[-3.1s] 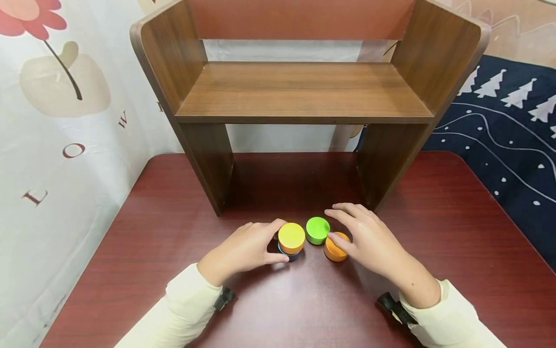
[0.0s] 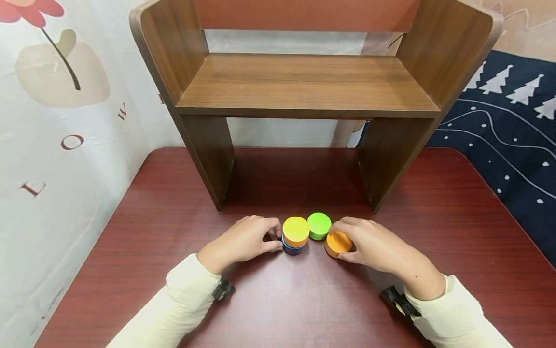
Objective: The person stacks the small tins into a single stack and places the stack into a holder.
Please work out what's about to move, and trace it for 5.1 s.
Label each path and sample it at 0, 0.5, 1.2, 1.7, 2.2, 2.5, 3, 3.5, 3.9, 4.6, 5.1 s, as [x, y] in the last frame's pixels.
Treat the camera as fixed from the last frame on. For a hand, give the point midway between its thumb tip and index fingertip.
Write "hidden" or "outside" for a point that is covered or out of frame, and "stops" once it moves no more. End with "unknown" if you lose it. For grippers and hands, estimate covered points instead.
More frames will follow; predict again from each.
orange round tin: [338, 244] [338, 244] [340, 241] [340, 239] [340, 236] [340, 235] [341, 233] [340, 232] [337, 230] [329, 225] [325, 219]
right hand: [327, 245] [327, 246] [329, 244] [330, 243] [330, 241] [330, 239] [330, 239] [329, 237] [326, 236] [320, 228] [315, 222]

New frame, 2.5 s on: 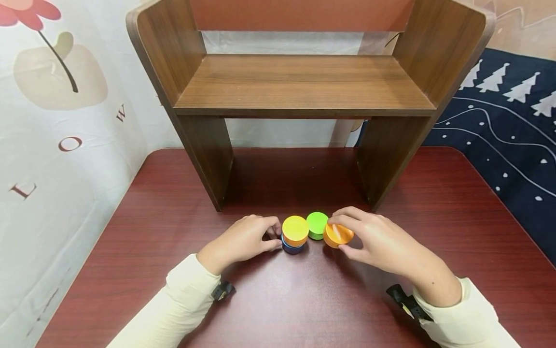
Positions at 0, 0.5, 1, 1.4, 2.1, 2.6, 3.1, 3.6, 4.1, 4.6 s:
orange round tin: [338, 234] [339, 232] [338, 231] [335, 229] [326, 224] [323, 218] [321, 215] [317, 215] [309, 219] [304, 221]
right hand: [328, 238] [328, 238] [327, 236] [324, 235] [318, 228] [313, 222] [312, 217] [307, 218] [299, 224] [295, 226]

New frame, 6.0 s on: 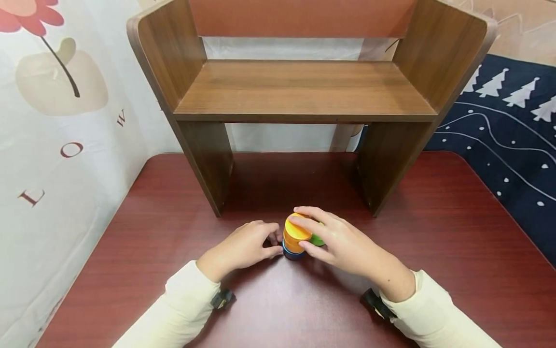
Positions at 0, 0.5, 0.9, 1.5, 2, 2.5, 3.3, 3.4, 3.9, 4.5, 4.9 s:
right hand: [288, 234] [288, 234] [289, 235] [297, 230] [301, 227] [304, 226] [306, 225] [306, 226] [307, 227] [308, 232] [309, 235]

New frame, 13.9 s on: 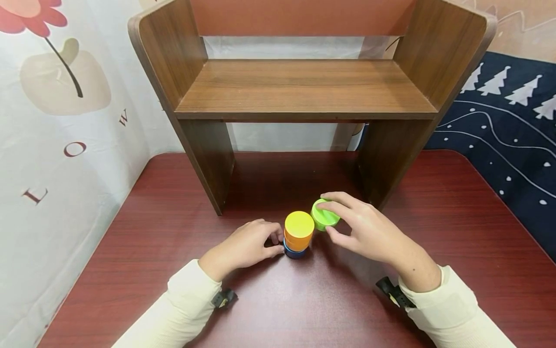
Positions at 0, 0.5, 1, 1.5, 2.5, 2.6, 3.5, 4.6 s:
green round tin: [326, 215] [326, 214] [326, 213] [327, 212] [329, 207] [328, 208] [319, 211] [311, 217]
right hand: [315, 220] [315, 220] [316, 219] [318, 217] [320, 212] [319, 212] [309, 216] [302, 224]

